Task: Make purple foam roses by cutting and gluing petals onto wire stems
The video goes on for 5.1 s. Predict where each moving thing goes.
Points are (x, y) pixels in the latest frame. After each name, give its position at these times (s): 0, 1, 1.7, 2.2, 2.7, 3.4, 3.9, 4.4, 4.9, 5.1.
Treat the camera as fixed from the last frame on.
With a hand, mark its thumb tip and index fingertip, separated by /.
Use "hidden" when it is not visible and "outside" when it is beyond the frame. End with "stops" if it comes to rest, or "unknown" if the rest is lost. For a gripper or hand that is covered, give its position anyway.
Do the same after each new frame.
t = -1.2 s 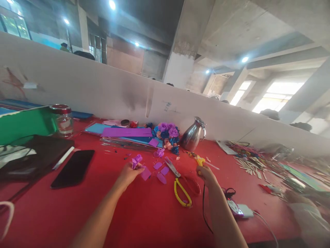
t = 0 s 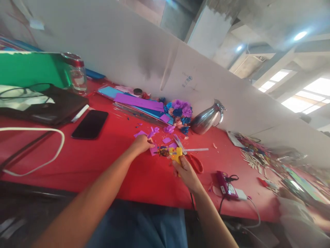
purple foam rose on wire stem: (154, 132) (154, 133) (154, 133) (158, 134) (164, 134) (162, 129) (161, 130) (160, 130) (164, 131) (163, 132)
yellow hot glue gun: (175, 153) hidden (199, 148) stops
purple foam petal: (154, 150) (154, 150) (154, 150) (164, 141) (181, 130) stops
left hand: (154, 146)/(153, 147) (153, 149)/(152, 149) (155, 143)/(155, 142) (159, 142)/(158, 139) (162, 137)/(163, 136) (164, 139)/(161, 137) stops

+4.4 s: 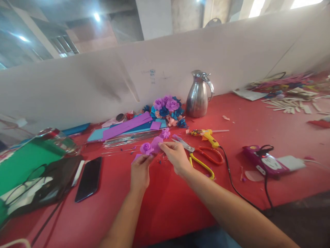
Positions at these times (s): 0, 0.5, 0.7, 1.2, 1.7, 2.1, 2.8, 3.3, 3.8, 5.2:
right hand: (159, 143)/(155, 150) (158, 145)/(157, 155) (157, 145)/(155, 154) (159, 155)/(151, 154) (158, 154)/(152, 158) (155, 156)/(155, 160) (167, 141)/(164, 135) (154, 155)/(150, 157) (155, 155)/(151, 150) (150, 162)/(148, 155)

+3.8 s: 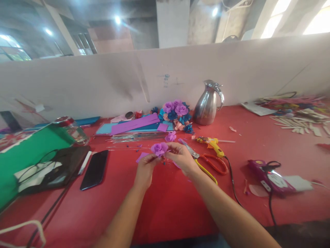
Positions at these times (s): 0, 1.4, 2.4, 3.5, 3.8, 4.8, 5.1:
purple foam rose on wire stem: (159, 149) (159, 149) (163, 148) (157, 151) (157, 151) (150, 150) (147, 147)
left hand: (164, 158)/(162, 157) (162, 158)/(161, 157) (163, 158)/(164, 157) (159, 156)/(159, 154) (158, 156)/(158, 154) (153, 153)/(153, 150) (150, 152)/(150, 149)
right hand: (164, 154)/(160, 150) (157, 160)/(156, 153) (159, 156)/(160, 157) (165, 148)/(165, 152) (166, 145)/(165, 151) (204, 170)/(200, 156) (208, 172)/(203, 160)

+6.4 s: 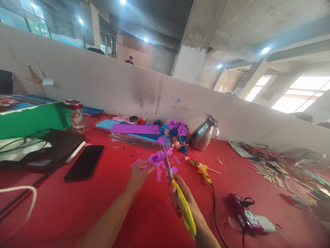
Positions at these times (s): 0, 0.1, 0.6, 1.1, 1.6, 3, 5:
yellow-handled scissors: (173, 181) (173, 181) (176, 183) (178, 184) (181, 185) (188, 181) (188, 181)
left hand: (158, 164)/(157, 161) (157, 164)/(158, 161) (157, 163)/(158, 161) (157, 163)/(158, 161) (156, 163)/(157, 162) (163, 167)/(161, 167) (161, 164)/(161, 159)
right hand: (172, 185)/(168, 179) (172, 185)/(168, 179) (174, 187)/(171, 181) (176, 188)/(173, 182) (181, 190)/(177, 185) (160, 164)/(157, 165) (175, 159)/(172, 161)

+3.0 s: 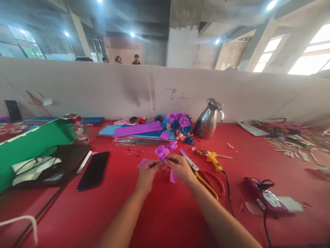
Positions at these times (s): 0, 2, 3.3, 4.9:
purple foam rose on wire stem: (162, 152) (164, 157) (167, 158) (160, 149)
yellow hot glue gun: (211, 157) (211, 157) (211, 157) (217, 146)
left hand: (166, 163)/(164, 163) (164, 160)/(164, 155) unknown
right hand: (163, 160)/(161, 162) (176, 153)/(174, 156) (174, 155)/(173, 159) (212, 153)/(212, 153)

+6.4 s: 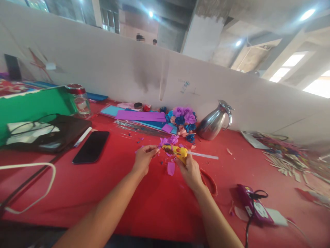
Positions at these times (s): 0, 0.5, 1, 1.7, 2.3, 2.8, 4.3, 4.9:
purple foam rose on wire stem: (163, 143) (164, 145) (164, 144) (164, 143) (163, 143) (163, 141) (170, 144) (173, 145)
yellow hot glue gun: (180, 152) (178, 153) (179, 154) (182, 152) (195, 148) (219, 155) (218, 159) (218, 159)
purple foam petal: (171, 168) (171, 168) (171, 168) (171, 168) (171, 168) (171, 168) (167, 152) (169, 153)
left hand: (160, 150)/(158, 149) (158, 151)/(155, 148) (158, 151)/(155, 148) (160, 150)/(158, 149) (160, 150)/(158, 149) (160, 148)/(157, 146) (164, 155)/(163, 151) (168, 157)/(166, 153)
right hand: (177, 159)/(180, 157) (176, 159)/(180, 152) (177, 160)/(180, 155) (179, 158)/(182, 157) (189, 153)/(190, 149) (216, 154)/(217, 159) (173, 156)/(169, 154) (174, 155)/(171, 155)

